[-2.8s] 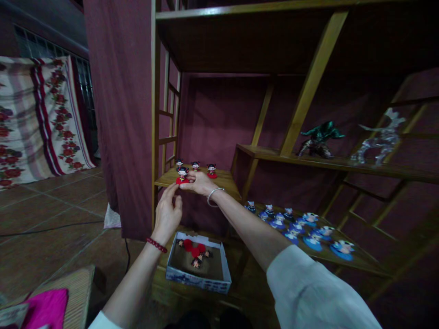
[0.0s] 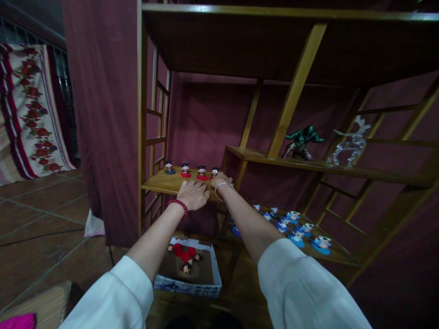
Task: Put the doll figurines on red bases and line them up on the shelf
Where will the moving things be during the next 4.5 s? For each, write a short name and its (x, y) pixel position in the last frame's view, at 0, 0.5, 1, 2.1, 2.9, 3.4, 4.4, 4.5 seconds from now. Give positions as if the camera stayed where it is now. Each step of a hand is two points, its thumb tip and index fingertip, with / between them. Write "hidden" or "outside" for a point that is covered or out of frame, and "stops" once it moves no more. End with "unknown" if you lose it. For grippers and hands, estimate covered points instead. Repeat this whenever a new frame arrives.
left hand: (211, 191)/(208, 189) (210, 191)/(208, 189) (211, 191)/(208, 189) (186, 182)/(183, 179) (186, 180)/(180, 179) (173, 179)/(173, 177) (174, 173)/(160, 161) (174, 173)/(161, 162)

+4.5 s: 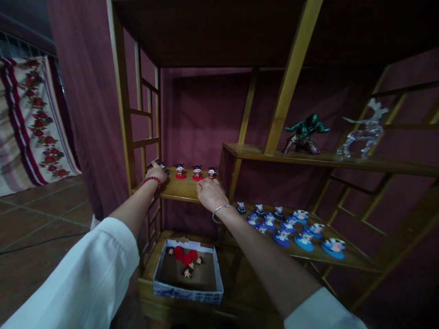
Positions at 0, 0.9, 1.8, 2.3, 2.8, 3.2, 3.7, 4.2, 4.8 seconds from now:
left hand: (168, 175)/(154, 164) (168, 175)/(156, 165) (192, 182)/(186, 173) (195, 181)/(188, 176) (191, 180)/(186, 177) (188, 180)/(184, 178) (189, 184)/(192, 182) stops

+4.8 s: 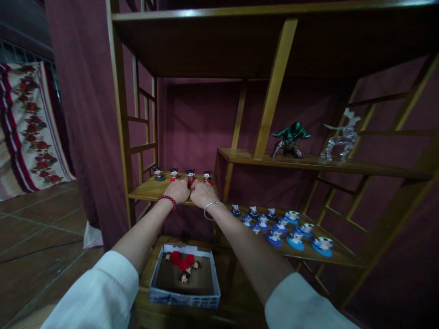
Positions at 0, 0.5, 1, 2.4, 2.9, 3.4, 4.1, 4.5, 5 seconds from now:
left hand: (186, 188)/(187, 187) (189, 190)/(197, 189) (191, 189)/(199, 185) (197, 187)/(203, 179) (199, 187)/(204, 177) (199, 185)/(203, 178) (198, 187)/(202, 184) stops
right hand: (194, 191)/(193, 188) (200, 195)/(205, 187) (199, 192)/(204, 185) (199, 192)/(206, 182) stops

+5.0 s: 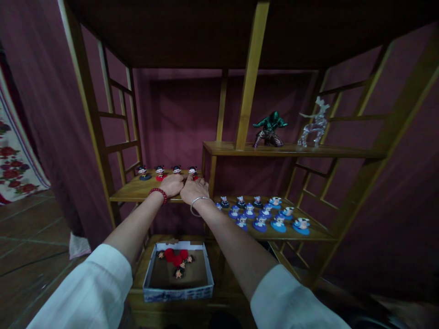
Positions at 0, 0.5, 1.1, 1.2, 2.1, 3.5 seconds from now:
left hand: (184, 182)/(188, 179) (184, 182)/(189, 179) (182, 184)/(185, 184) (182, 188)/(185, 187) (186, 241)/(195, 237) (151, 184)/(145, 180)
right hand: (187, 187)/(193, 176) (187, 187)/(193, 175) (189, 186)/(188, 172) (188, 190)/(184, 174) (190, 246)/(182, 230) (194, 275)/(188, 272)

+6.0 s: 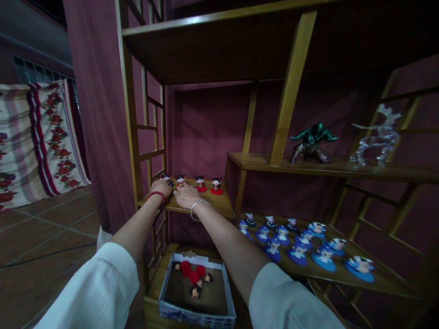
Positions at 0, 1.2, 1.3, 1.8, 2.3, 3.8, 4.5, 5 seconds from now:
left hand: (172, 186)/(166, 186) (171, 186)/(166, 186) (171, 186)/(166, 186) (171, 187)/(165, 186) (167, 191)/(164, 191) (193, 199)/(198, 196) (191, 197)/(197, 193) (193, 198)/(202, 193)
right hand: (174, 191)/(177, 193) (174, 192)/(179, 194) (175, 192)/(178, 194) (175, 192)/(178, 194) (186, 199)/(187, 198) (200, 199)/(197, 197) (199, 199)/(196, 196) (211, 200)/(213, 191)

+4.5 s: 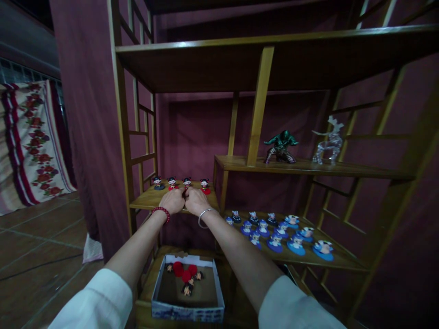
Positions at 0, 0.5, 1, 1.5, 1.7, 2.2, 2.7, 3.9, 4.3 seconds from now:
right hand: (189, 198)/(186, 196) (199, 199)/(201, 191) (195, 197)/(200, 189) (196, 197)/(199, 192) (197, 197)/(198, 193) (198, 198)/(197, 192) (199, 198)/(199, 192) (196, 203)/(198, 203) (196, 203)/(197, 204)

